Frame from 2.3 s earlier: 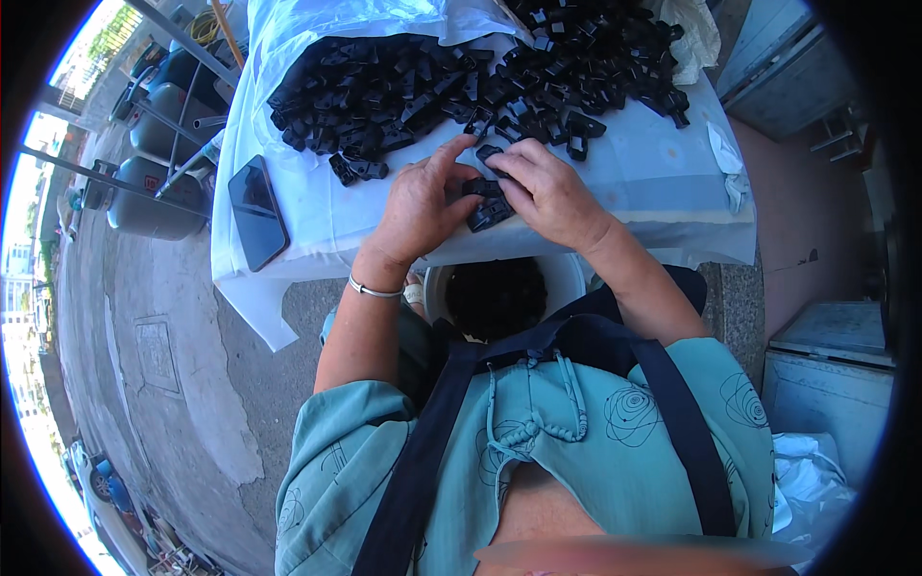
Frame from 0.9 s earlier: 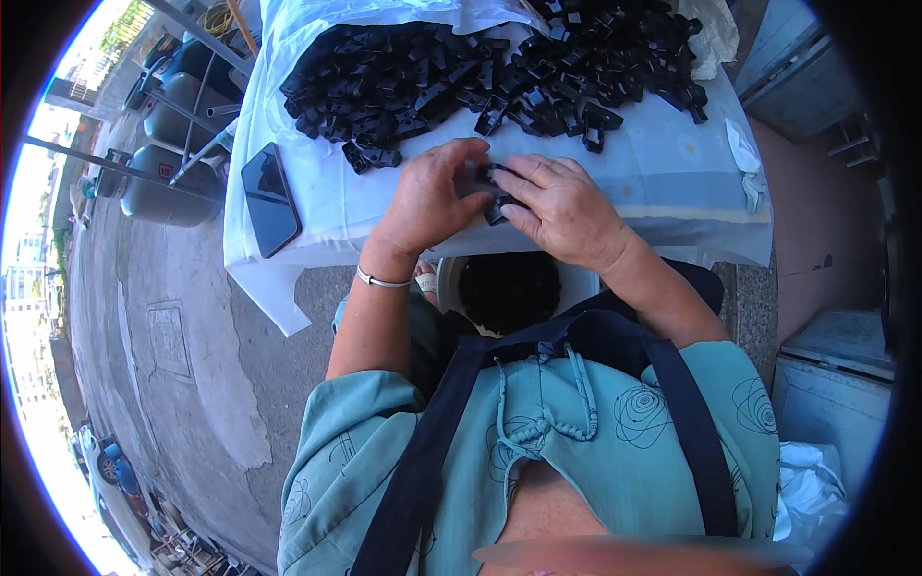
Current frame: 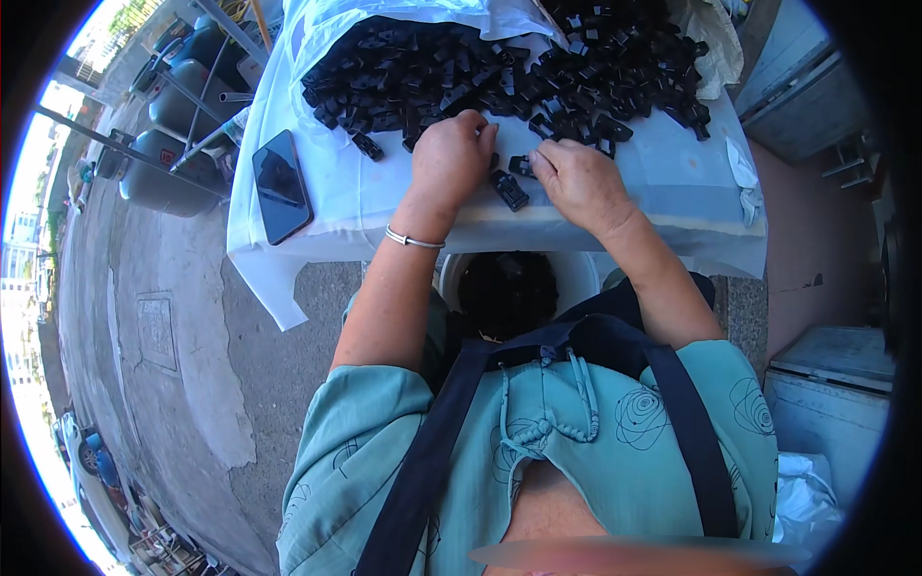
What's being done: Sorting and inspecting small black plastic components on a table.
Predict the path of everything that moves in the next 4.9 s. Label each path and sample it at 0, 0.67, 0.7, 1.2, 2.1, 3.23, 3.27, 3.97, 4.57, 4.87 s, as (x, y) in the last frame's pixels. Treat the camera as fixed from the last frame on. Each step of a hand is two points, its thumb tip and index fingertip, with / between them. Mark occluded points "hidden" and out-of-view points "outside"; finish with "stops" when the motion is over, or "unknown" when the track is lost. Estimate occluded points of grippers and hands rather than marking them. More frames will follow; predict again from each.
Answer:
black plastic buckle: (521, 166) (492, 165) (492, 165) (497, 168) (497, 208) (497, 208) (497, 208) hidden hidden hidden
black plastic buckle: hidden hidden hidden hidden (518, 137) (503, 215) stops
black plastic buckle: hidden hidden hidden hidden hidden (549, 135) (548, 136) (517, 174) (477, 159) (498, 165)
black plastic insert: hidden hidden hidden hidden hidden (453, 137) (455, 141) (417, 159) hidden hidden
left hand: (487, 126)/(477, 121) (496, 177)/(490, 126) (495, 177)/(491, 126) (482, 181)/(476, 134) (477, 164)/(470, 127) (450, 150)/(450, 128) (452, 153)/(454, 131) (426, 159)/(420, 145) (475, 177)/(469, 129) (464, 139)/(460, 110)
right hand: (532, 171)/(536, 156) (515, 175)/(496, 157) (516, 173)/(497, 155) (522, 177)/(499, 160) (517, 148)/(503, 111) (562, 135)/(538, 114) (559, 137)/(535, 117) (519, 187)/(501, 155) (501, 167)/(481, 153) (505, 184)/(493, 153)

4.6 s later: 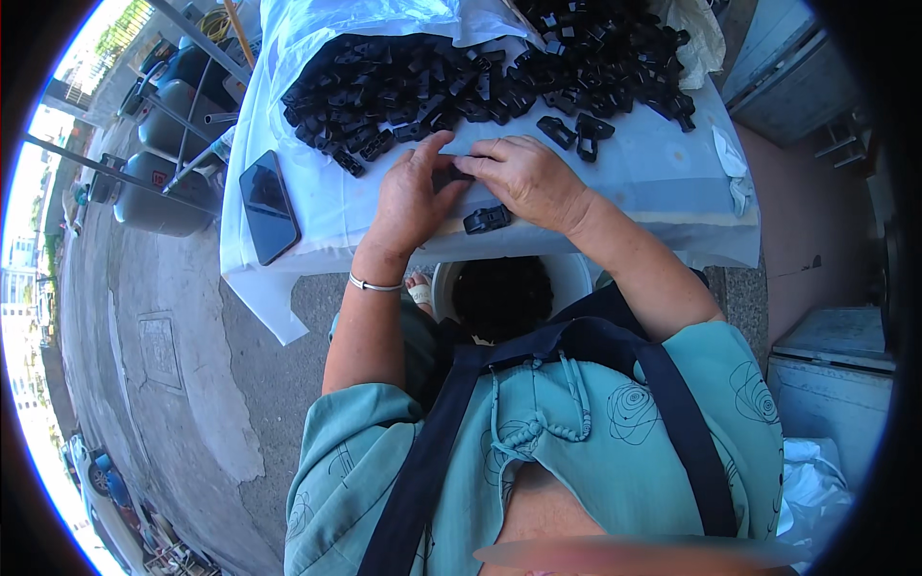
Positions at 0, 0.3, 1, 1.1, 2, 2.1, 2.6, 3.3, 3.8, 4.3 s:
black plastic buckle: (452, 171) (471, 177) (484, 201) stops
black plastic buckle: hidden hidden (501, 161) (511, 141) (474, 168) (468, 167) (473, 169) (506, 185) stops
black plastic buckle: hidden hidden hidden hidden (538, 134) (538, 134) (538, 134) (559, 147) (530, 133) (489, 156)
black plastic insert: hidden hidden hidden hidden (411, 128) (411, 128) (423, 130) (458, 146) (482, 159) hidden
left hand: (459, 184)/(450, 137) (447, 147)/(440, 118) (459, 134)/(447, 126) (472, 140)/(456, 120) (476, 180)/(469, 137) (473, 184)/(468, 141) (427, 138)/(415, 121) (458, 158)/(450, 138) (477, 177)/(475, 149) (481, 179)/(475, 130)
right hand: (484, 173)/(463, 160) (490, 190)/(474, 160) (524, 172)/(505, 147) (526, 157)/(511, 128) (505, 169)/(484, 148) (501, 175)/(476, 159) (503, 179)/(476, 157) (563, 143)/(556, 127) (543, 154)/(530, 123) (512, 160)/(494, 141)

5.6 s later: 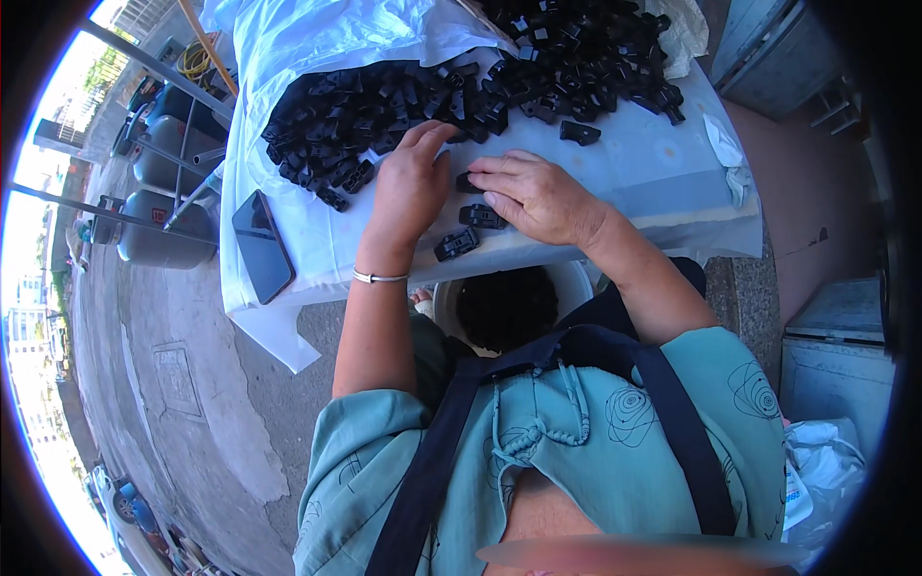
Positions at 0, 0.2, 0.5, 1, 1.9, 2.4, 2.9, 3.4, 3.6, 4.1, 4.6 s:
black plastic buckle: (470, 183) (469, 186) (505, 235) stops
black plastic buckle: hidden hidden hidden (525, 209) (495, 185) (485, 189) (507, 195) stops
black plastic buckle: hidden hidden hidden hidden hidden hidden (580, 137) (547, 160) (516, 168) (508, 182) (516, 228)
black plastic insert: hidden hidden (450, 143) (460, 175) hidden hidden hidden hidden hidden hidden hidden
black plastic insert: hidden hidden hidden hidden hidden hidden (471, 152) (494, 174) hidden hidden hidden
left hand: (445, 157)/(449, 126) (452, 152)/(451, 125) (468, 150)/(459, 130) (462, 185)/(461, 163) (487, 206)/(480, 142) (476, 205)/(473, 150) (470, 162)/(466, 133) (476, 188)/(477, 161) (482, 192)/(484, 158) (467, 160)/(464, 121) (476, 194)/(484, 176)
right hand: (490, 199)/(474, 185) (490, 207)/(477, 184) (505, 123)/(501, 89) (530, 207)/(506, 186) (504, 193)/(481, 164) (508, 199)/(488, 178) (566, 141)/(569, 118) (553, 175)/(532, 152) (509, 180)/(495, 152) (504, 202)/(495, 165) (535, 158)/(529, 131)

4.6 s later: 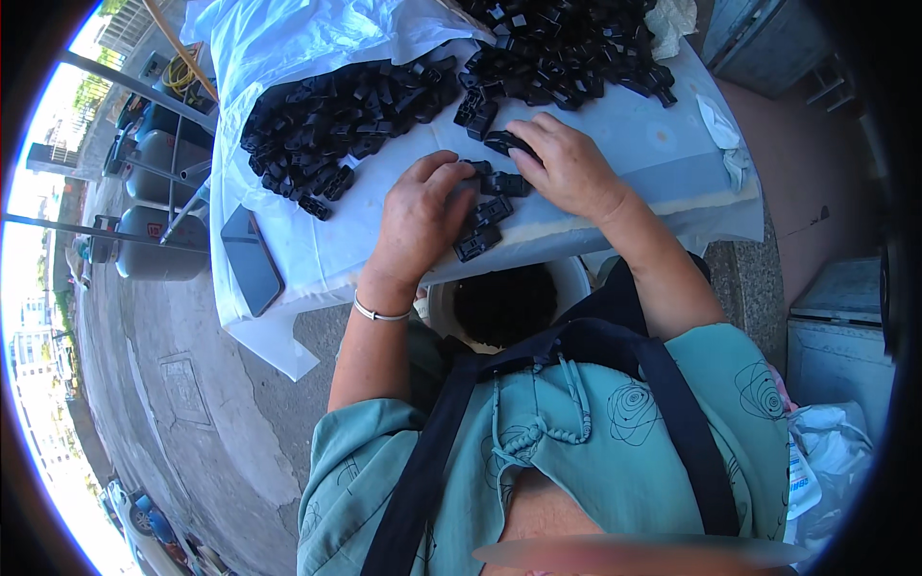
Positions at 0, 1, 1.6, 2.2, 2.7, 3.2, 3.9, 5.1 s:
black plastic buckle: (507, 143) (472, 200) (505, 209) hidden hidden hidden hidden hidden
black plastic buckle: hidden hidden (494, 164) (463, 189) (442, 200) (439, 211) (471, 221) (471, 221)
black plastic buckle: hidden hidden (502, 111) (502, 111) (502, 111) (502, 111) (509, 130) (469, 182)
black plastic insert: hidden hidden (442, 208) (424, 209) (419, 213) hidden hidden hidden
black plastic insert: hidden hidden hidden hidden hidden hidden (403, 184) (447, 201)
left hand: (460, 191)/(467, 172) (407, 164)/(409, 122) (459, 211)/(442, 187) (447, 225)/(420, 202) (443, 223)/(417, 209) (437, 227)/(422, 181) (401, 193)/(401, 167) (451, 217)/(442, 174)
right hand: (520, 149)/(512, 121) (486, 198)/(472, 166) (493, 168)/(491, 152) (477, 204)/(454, 178) (465, 203)/(437, 181) (464, 217)/(437, 198) (513, 146)/(512, 135) (491, 184)/(472, 153)

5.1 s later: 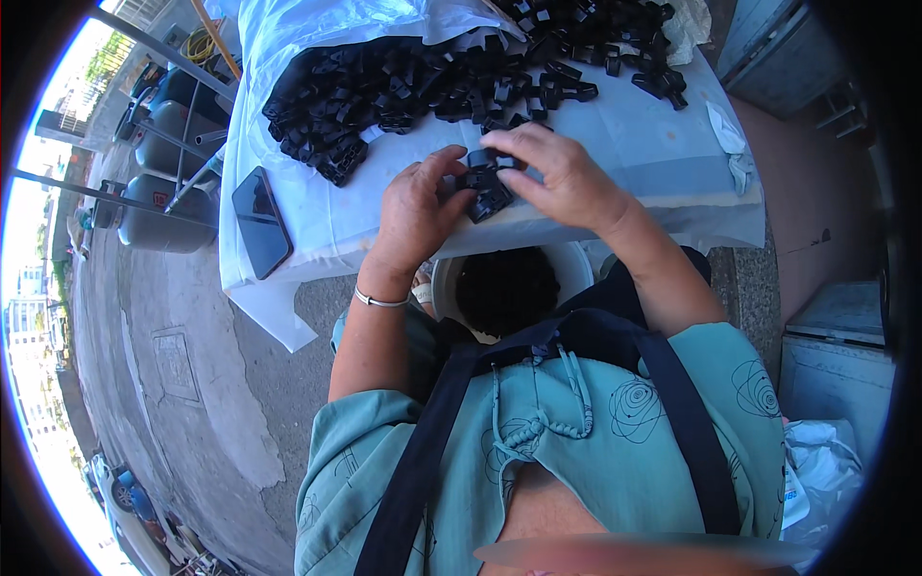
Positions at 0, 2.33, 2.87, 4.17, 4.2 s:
black plastic buckle: (490, 160) (492, 207) (492, 207) hidden hidden
black plastic buckle: hidden (472, 176) (479, 216) stops
black plastic buckle: hidden (531, 120) (527, 127) (465, 166) (466, 165)
left hand: (467, 197)/(462, 154) (459, 161)/(452, 116) (462, 142)/(452, 144) (474, 185)/(468, 131) (474, 186)/(468, 131)
right hand: (509, 166)/(494, 134) (491, 195)/(474, 173) (518, 142)/(512, 109) (481, 174)/(462, 155) (481, 174)/(462, 155)

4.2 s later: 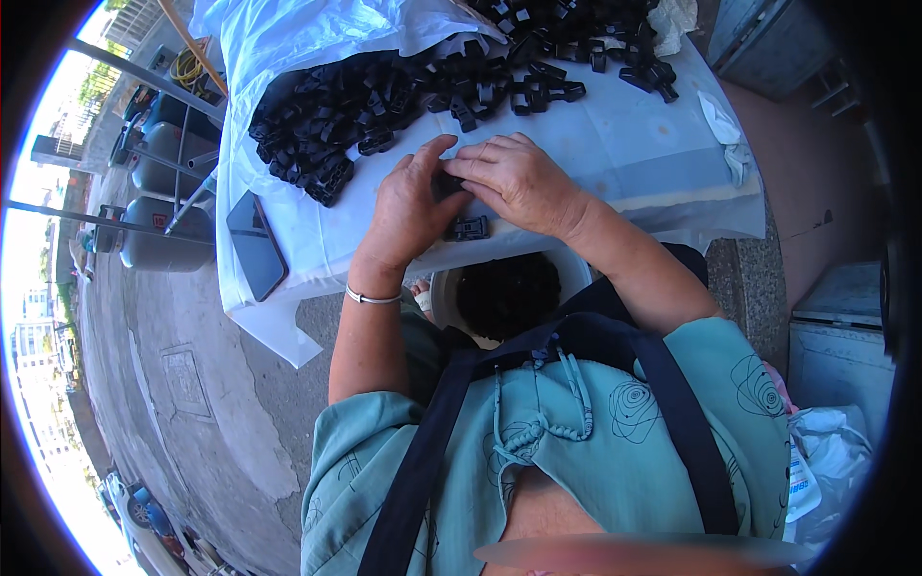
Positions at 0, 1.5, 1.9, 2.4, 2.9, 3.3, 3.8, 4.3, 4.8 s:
black plastic buckle: (448, 180) (478, 199) stops
black plastic buckle: hidden (518, 109) (507, 130) (511, 154) (454, 173) (456, 177) (494, 201) stops
black plastic buckle: hidden hidden hidden hidden hidden hidden (490, 144) (473, 166) (458, 178)
black plastic insert: hidden (434, 125) (440, 159) (463, 172) hidden hidden hidden hidden hidden
black plastic insert: hidden hidden hidden hidden hidden hidden (437, 151) (450, 170) hidden
left hand: (463, 195)/(453, 141) (434, 135)/(426, 114) (439, 168)/(430, 149) (454, 188)/(451, 154) (461, 190)/(446, 139) (409, 175)/(410, 138) (427, 150)/(423, 135) (458, 187)/(446, 133) (406, 174)/(375, 127)
right hand: (469, 183)/(448, 166) (507, 126)/(499, 98) (519, 129)/(502, 107) (518, 146)/(509, 123) (481, 179)/(458, 158) (479, 197)/(466, 164) (480, 156)/(484, 142) (480, 170)/(472, 150) (479, 192)/(460, 163)

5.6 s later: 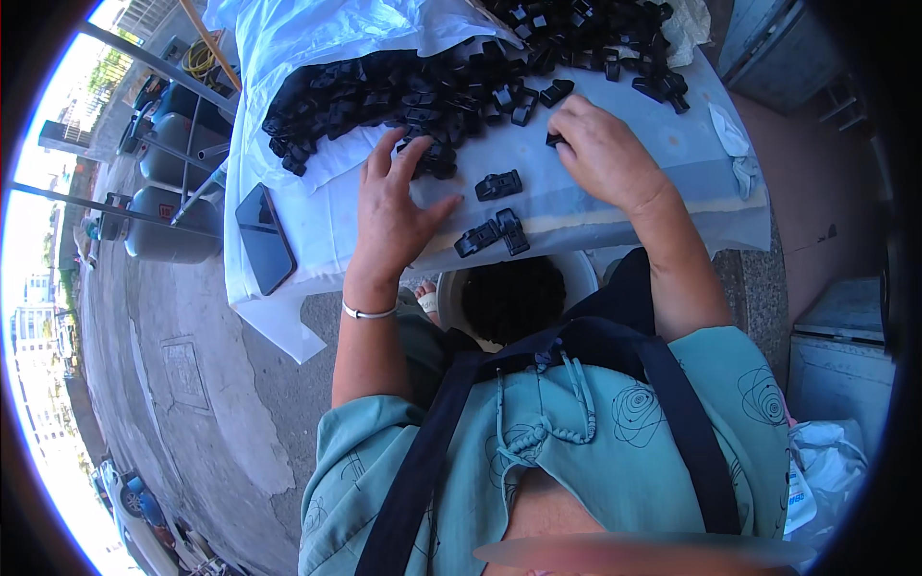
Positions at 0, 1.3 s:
black plastic buckle: (556, 138) (487, 155)
left hand: (444, 188)/(426, 134) (453, 194)/(447, 168)
right hand: (561, 141)/(553, 123) (498, 166)/(480, 135)

